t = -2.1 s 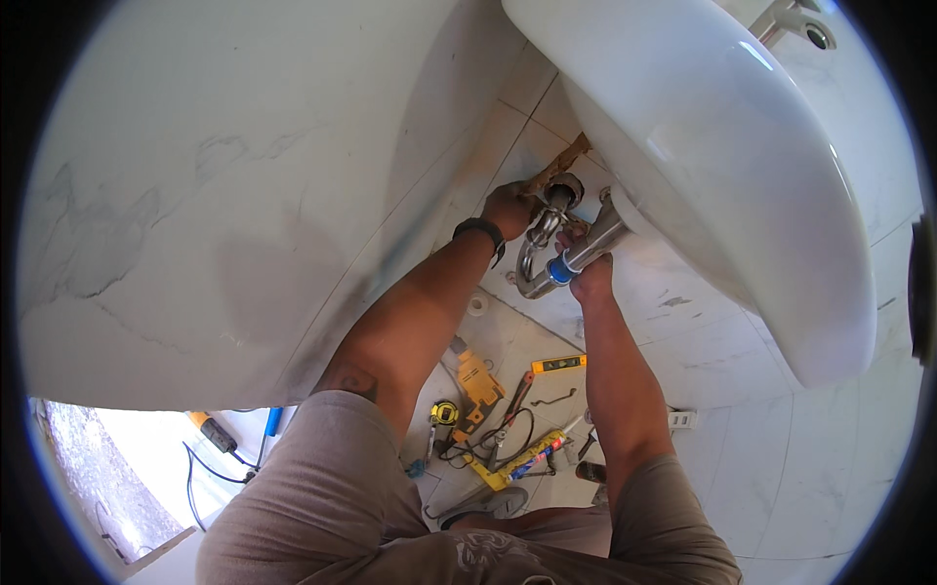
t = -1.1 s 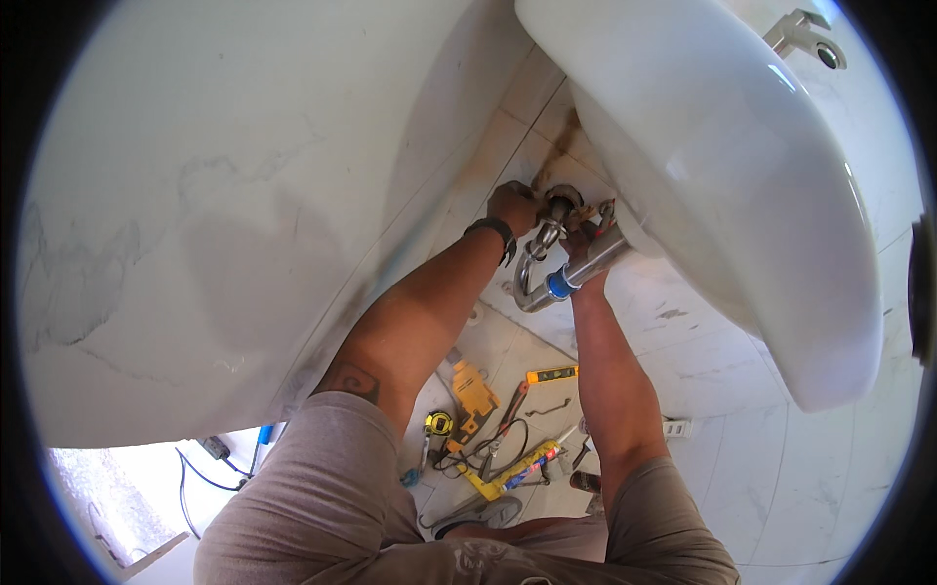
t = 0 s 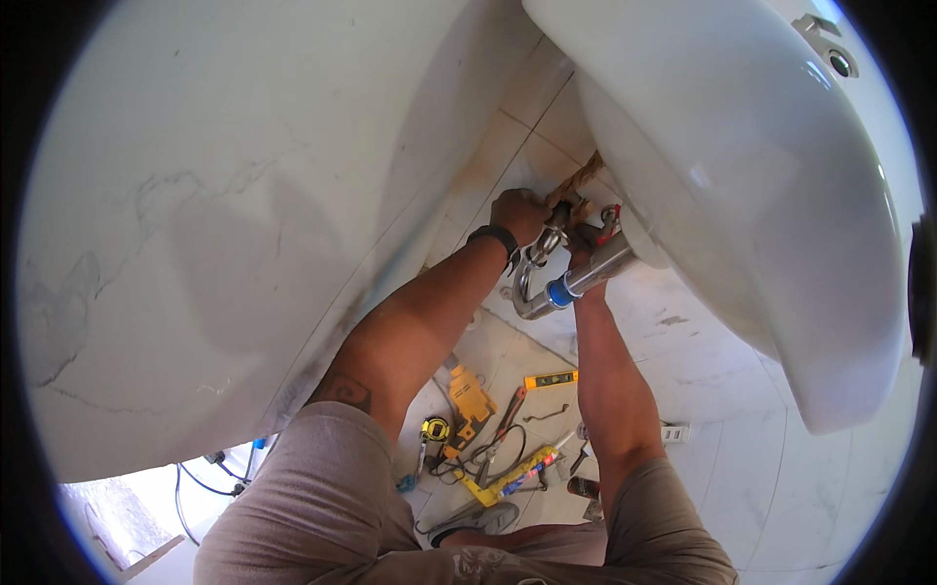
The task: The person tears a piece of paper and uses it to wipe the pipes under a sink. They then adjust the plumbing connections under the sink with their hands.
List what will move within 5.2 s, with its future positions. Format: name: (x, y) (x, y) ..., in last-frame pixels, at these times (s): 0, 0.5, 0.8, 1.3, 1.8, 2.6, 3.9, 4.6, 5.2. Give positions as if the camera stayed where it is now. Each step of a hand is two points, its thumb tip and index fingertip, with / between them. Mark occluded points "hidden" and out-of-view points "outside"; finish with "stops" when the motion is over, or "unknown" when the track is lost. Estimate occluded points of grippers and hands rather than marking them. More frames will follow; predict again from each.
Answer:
twisted brown paper strip: (570, 186) (571, 183) (572, 186) (574, 184) (576, 183) (578, 181) (594, 165) (591, 158) (571, 142)
left hand: (550, 203)/(545, 201) (541, 210)/(536, 206) (546, 204)/(541, 201) (545, 210)/(542, 200) (545, 212)/(540, 206) (540, 210)/(534, 205) (549, 206)/(537, 202) (565, 200)/(554, 191) (569, 198)/(544, 179)
right hand: (574, 231)/(586, 223) (572, 232)/(583, 225) (565, 227)/(575, 221) (563, 236)/(570, 231) (565, 230)/(570, 229) (568, 226)/(577, 231) (574, 222)/(578, 220) (583, 208)/(571, 209) (579, 205)/(567, 203)

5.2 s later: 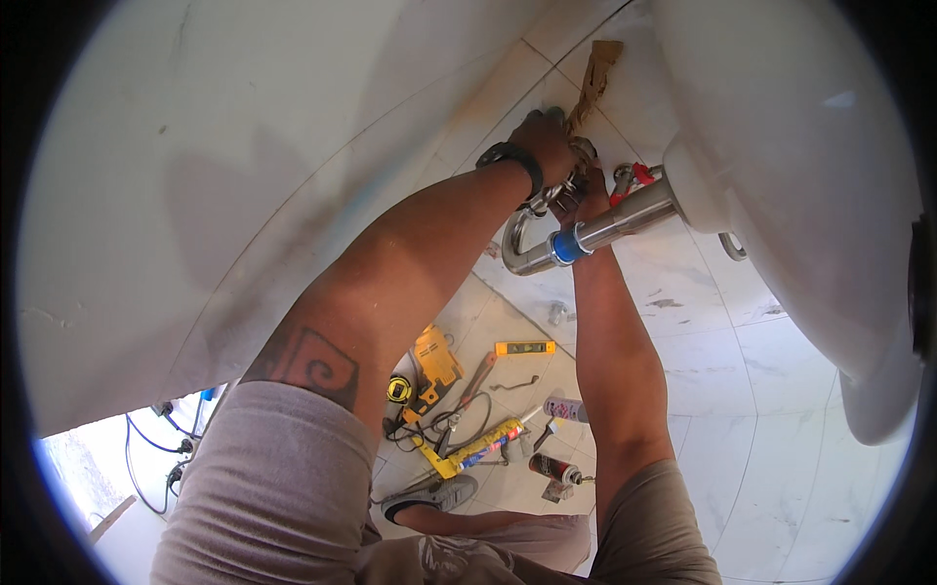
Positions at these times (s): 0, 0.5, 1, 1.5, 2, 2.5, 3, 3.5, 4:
twisted brown paper strip: (589, 94) (582, 87) (591, 89) (594, 91) (590, 90) (595, 96) (597, 105) (575, 126) (601, 129)
left hand: (579, 151)/(553, 128) (573, 154)/(550, 140) (577, 162)/(554, 146) (584, 163)/(551, 147) (577, 160)/(549, 144) (577, 155)/(552, 145) (562, 146)/(558, 136) (548, 160)/(548, 151) (554, 160)/(559, 146)
right hand: (587, 161)/(572, 158) (583, 152)/(567, 159) (586, 180)/(577, 180) (576, 176)/(577, 181) (583, 187)/(583, 177) (569, 197)/(575, 179) (577, 197)/(576, 163) (568, 196)/(571, 159) (569, 203)/(582, 159)

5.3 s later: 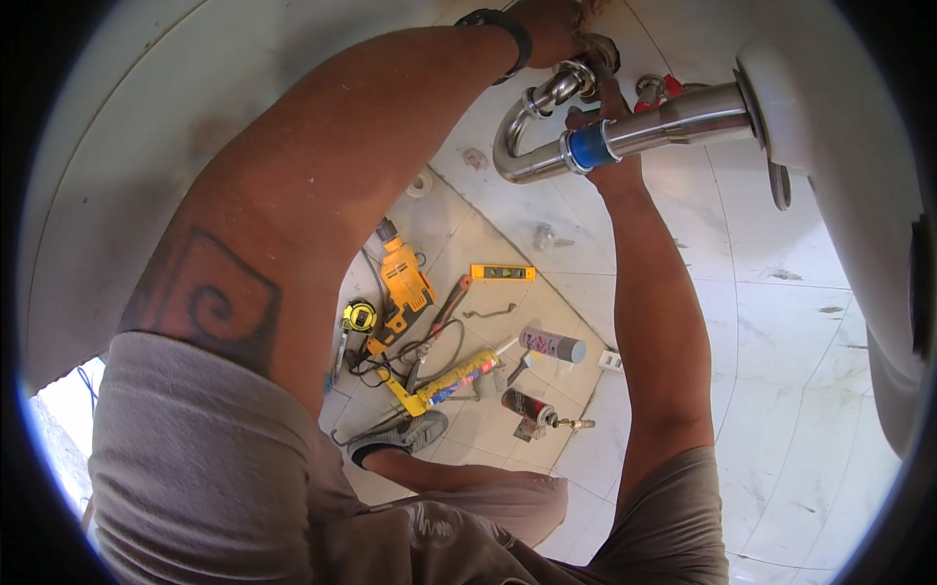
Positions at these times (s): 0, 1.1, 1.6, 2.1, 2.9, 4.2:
twisted brown paper strip: (589, 15) (613, 6) (646, 67) (664, 75) (657, 79) (642, 82)
left hand: (585, 43)/(563, 31) (574, 50)/(558, 41) (593, 59)/(602, 50) (585, 55)/(591, 51) (578, 44)/(582, 35) (568, 52)/(574, 40)
right hand: (571, 119)/(592, 65) (571, 117)/(592, 64) (570, 134)/(595, 83) (593, 109)/(608, 60) (584, 107)/(603, 67) (579, 113)/(598, 76)

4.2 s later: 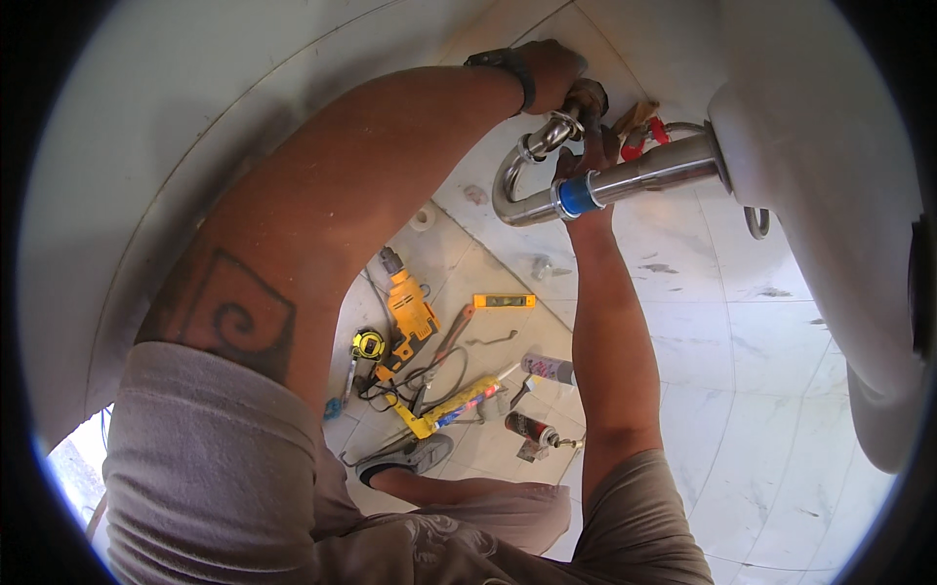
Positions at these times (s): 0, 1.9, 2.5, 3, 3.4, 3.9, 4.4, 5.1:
left hand: (560, 93)/(566, 81) (561, 92)/(555, 86) (569, 85)/(565, 76) (565, 88)/(561, 81) (548, 100)/(545, 89) (556, 100)/(547, 94) (541, 116)/(541, 110) (585, 113)/(580, 104)
right hand: (571, 153)/(588, 117) (574, 160)/(587, 120) (574, 161)/(585, 119) (572, 162)/(584, 120) (563, 171)/(585, 120) (568, 171)/(583, 124) (566, 170)/(586, 124) (575, 142)/(591, 128)

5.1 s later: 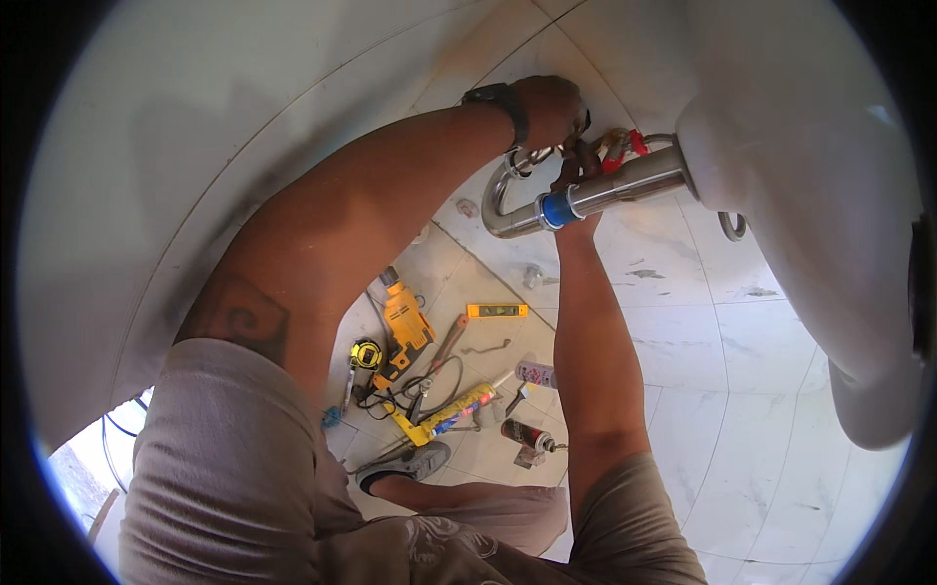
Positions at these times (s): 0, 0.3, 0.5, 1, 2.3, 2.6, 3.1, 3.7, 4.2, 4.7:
twisted brown paper strip: (602, 143) (570, 153) (561, 153) (585, 205) stops
left hand: (569, 128)/(565, 120) (567, 135)/(562, 120) (558, 129)/(558, 122) (507, 147)/(489, 113) (390, 371)/(378, 322) (420, 373)/(414, 347) (456, 376)/(459, 361) (435, 398)/(438, 348) (426, 198)/(422, 185) (551, 98)/(552, 79)
right hand: (560, 156)/(576, 142) (562, 166)/(570, 158) (547, 187)/(561, 178) (561, 278)/(561, 273) (427, 429)/(435, 414) (448, 428)/(449, 415) (498, 413)/(499, 398) (524, 428)/(530, 413) (555, 376)/(553, 373) (563, 156)/(556, 152)

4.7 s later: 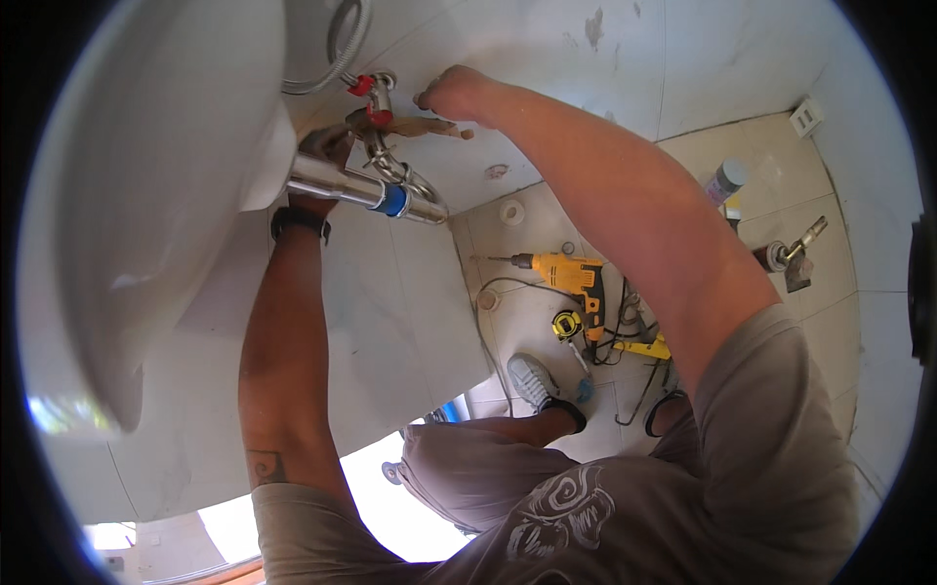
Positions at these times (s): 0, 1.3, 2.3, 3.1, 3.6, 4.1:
twisted brown paper strip: (419, 127) (395, 127) hidden hidden (423, 161) (438, 171)
left hand: (353, 138)/(344, 126) (382, 129)/(376, 117) (384, 119)/(372, 116) (385, 122)/(383, 108) (377, 116)/(369, 114) (381, 119)/(369, 118)
right hand: (420, 114)/(426, 110) (399, 125)/(405, 126) (389, 125)/(395, 124) (385, 117)/(394, 119) (388, 117)/(387, 130) (388, 125)/(394, 126)

